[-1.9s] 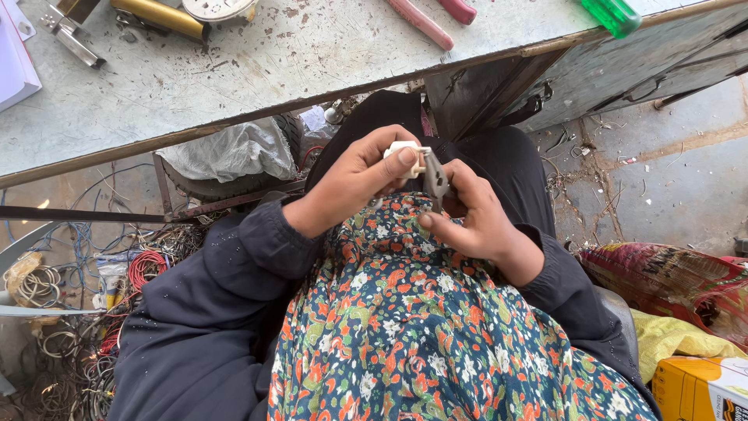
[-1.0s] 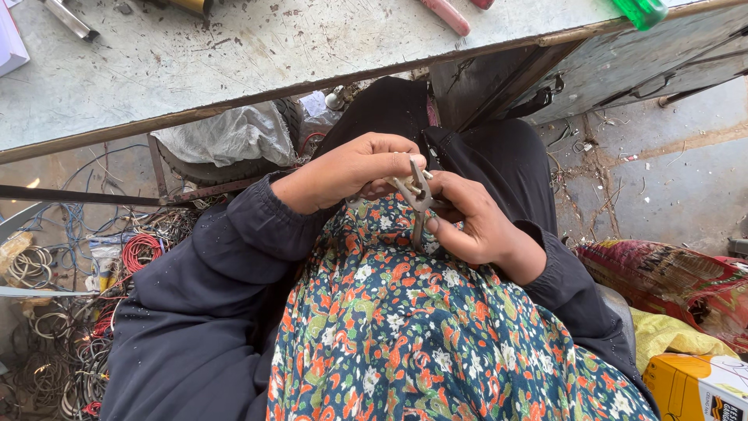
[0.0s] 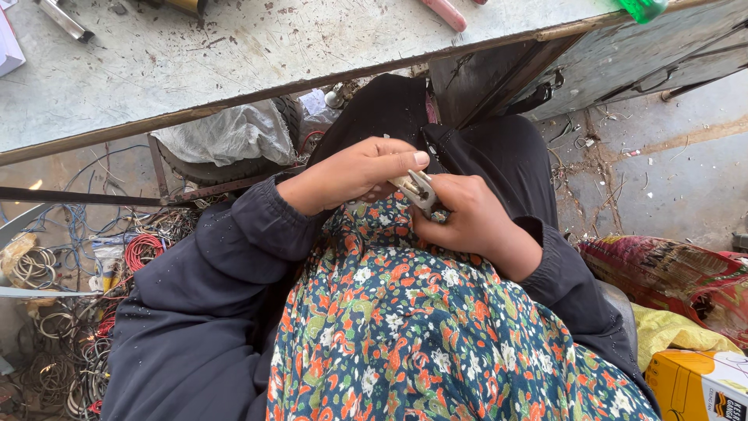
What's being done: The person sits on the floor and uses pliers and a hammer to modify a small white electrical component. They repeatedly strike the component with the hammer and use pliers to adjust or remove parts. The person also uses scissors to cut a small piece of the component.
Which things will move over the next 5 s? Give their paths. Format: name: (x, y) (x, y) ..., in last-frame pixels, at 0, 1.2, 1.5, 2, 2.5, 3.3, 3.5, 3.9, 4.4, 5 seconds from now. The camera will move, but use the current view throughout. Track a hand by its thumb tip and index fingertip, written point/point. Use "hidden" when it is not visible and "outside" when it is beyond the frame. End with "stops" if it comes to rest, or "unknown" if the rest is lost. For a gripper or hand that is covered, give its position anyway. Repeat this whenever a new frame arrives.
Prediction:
small white two-pin plug: (400, 178) (419, 144) (419, 157) (417, 159) (410, 133) (412, 132) (415, 136) (423, 147) (412, 168) (417, 141)
bare metal long-nose pliers: (424, 198) (452, 160) (447, 164) (449, 163) (430, 141) (438, 139) (441, 139) (446, 148) (433, 150) (446, 144)
left hand: (417, 159)/(411, 186) (425, 160)/(429, 126) (439, 179)/(419, 132) (432, 173)/(430, 154) (418, 146)/(412, 119) (422, 150)/(415, 113) (424, 154)/(414, 116) (431, 160)/(423, 134) (412, 130)/(429, 162) (423, 150)/(418, 143)
right hand: (414, 215)/(427, 203) (439, 168)/(445, 144) (435, 174)/(443, 168) (437, 171)/(449, 161) (429, 172)/(414, 161) (430, 171)/(418, 147) (428, 164)/(425, 148) (434, 161)/(433, 149) (434, 169)/(431, 152) (436, 156)/(439, 150)

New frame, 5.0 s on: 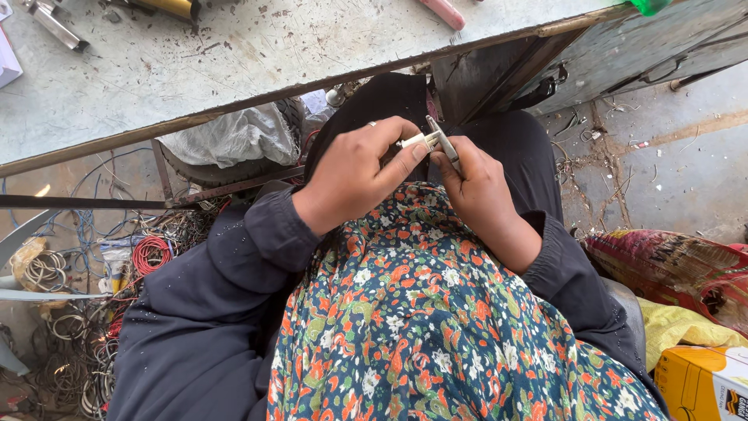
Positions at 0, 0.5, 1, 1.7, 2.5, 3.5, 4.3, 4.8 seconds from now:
small white two-pin plug: (415, 141) (413, 146) (416, 152) (418, 167) (420, 161) (417, 160) (417, 154) (407, 135)
bare metal long-nose pliers: (445, 143) (439, 147) (446, 151) (442, 150) (453, 155) (492, 167) (474, 173) (476, 131)
left hand: (421, 151)/(416, 143) (425, 151)/(400, 164) (427, 159)/(417, 129) (417, 156)/(425, 170) (414, 130)/(435, 168) (431, 167)/(429, 168) (430, 162)/(424, 158) (419, 152)/(422, 129)
right hand: (435, 155)/(438, 150) (432, 160)/(433, 150) (442, 162)/(440, 152) (444, 169)/(441, 152) (444, 160)/(444, 150) (446, 174)/(449, 174) (442, 168)/(441, 166) (462, 159)/(443, 141)

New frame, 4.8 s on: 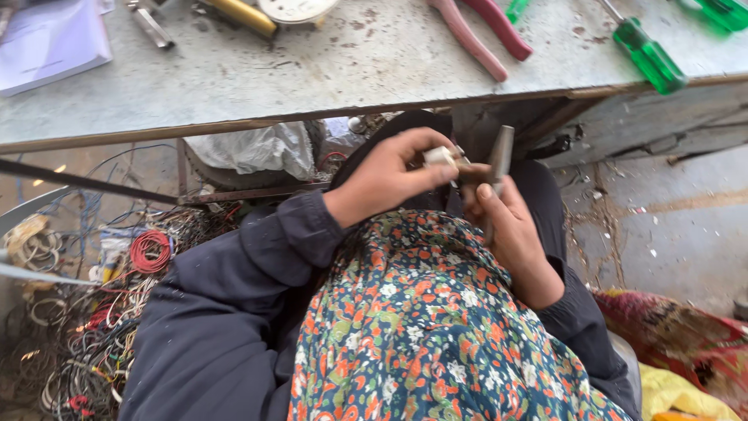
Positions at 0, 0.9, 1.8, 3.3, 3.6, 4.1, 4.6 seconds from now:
small white two-pin plug: (439, 158) (436, 153) (444, 160) (424, 146) (425, 149) (431, 157) (432, 174)
bare metal long-nose pliers: (500, 164) (459, 196) (477, 181) (452, 205) (451, 207) (459, 207) (450, 208)
left hand: (450, 174)/(453, 155) (441, 167)/(449, 145) (449, 173)/(452, 153) (427, 155)/(437, 139) (430, 159)/(442, 144) (436, 170)/(445, 149) (441, 156)/(443, 162)
right hand: (484, 187)/(467, 169) (448, 230)/(435, 191) (471, 194)/(473, 163) (462, 222)/(433, 203) (460, 223)/(429, 205) (437, 248)/(431, 205) (447, 234)/(437, 222)

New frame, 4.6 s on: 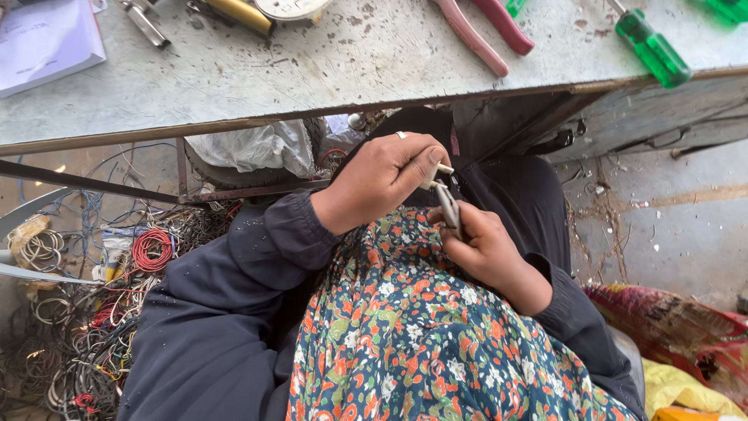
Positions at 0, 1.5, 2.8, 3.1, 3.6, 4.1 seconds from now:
small white two-pin plug: (430, 174) (439, 165) (454, 186) (457, 183) (452, 206) (456, 195)
bare metal long-nose pliers: (449, 207) (461, 206) (479, 191) stops
left hand: (438, 156)/(441, 162) (447, 173)/(453, 161) (461, 208)/(451, 174) (458, 200)/(452, 167) (456, 174)/(459, 215) (466, 209)/(461, 196)
right hand: (446, 234)/(437, 221) (446, 241)/(437, 204) (469, 194)/(470, 176) stops

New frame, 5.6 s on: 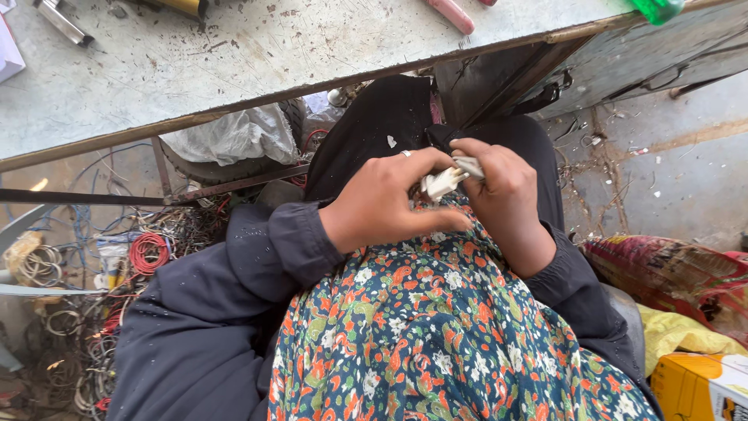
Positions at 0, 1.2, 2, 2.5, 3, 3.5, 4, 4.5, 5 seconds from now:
small white two-pin plug: (441, 184) (407, 189) (385, 141) (389, 134) outside outside outside outside outside
bare metal long-nose pliers: (470, 167) (482, 158) (450, 153) (495, 144) (573, 65) (383, 19) outside outside outside
left hand: (452, 222)/(442, 179) (416, 202)/(431, 201) (363, 134)/(397, 142) (362, 133)/(387, 128) outside outside outside outside outside
right hand: (464, 165)/(461, 145) (465, 185)/(449, 157) (440, 194)/(422, 139) (484, 168)/(473, 124) (542, 90)/(567, 30) (379, 62)/outside (341, 18)/outside outside outside

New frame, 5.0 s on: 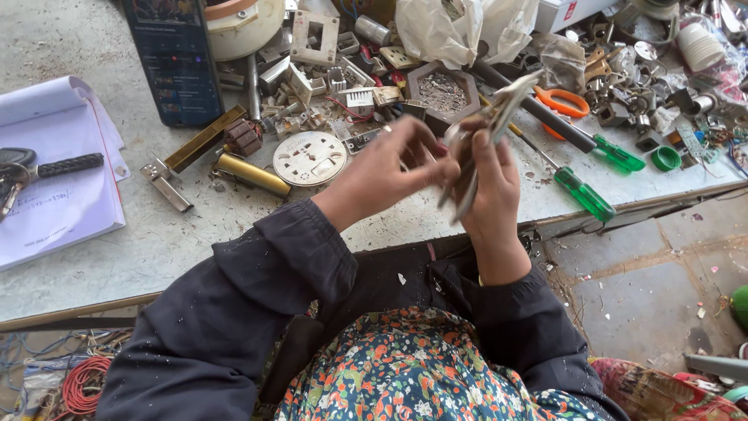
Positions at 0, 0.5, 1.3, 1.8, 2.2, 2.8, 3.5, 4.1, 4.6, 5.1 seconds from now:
small white two-pin plug: (519, 89) (513, 71) (414, 88) (411, 85) (412, 78) (411, 86) hidden hidden (418, 93) (417, 81)
bare metal long-nose pliers: (491, 129) (467, 101) (379, 96) (380, 96) (380, 91) (376, 98) hidden hidden (390, 100) (388, 97)
dark-handled claw hammer: (532, 104) (532, 104) (508, 96) (555, 68) (489, 80) (520, 79) hidden hidden (533, 100) (473, 92)
left hand: (452, 178)/(433, 151) (429, 156)/(421, 111) (389, 110)/(351, 103) (385, 104)/(353, 97) (384, 101)/(350, 93) (383, 110)/(344, 101) unknown
right hand: (491, 136)/(471, 125) (445, 111)/(433, 82) (509, 114)/(515, 89) (561, 103)/(567, 79) (493, 132)/(510, 85) (514, 125)/(519, 89) (527, 130)/(530, 104) unknown

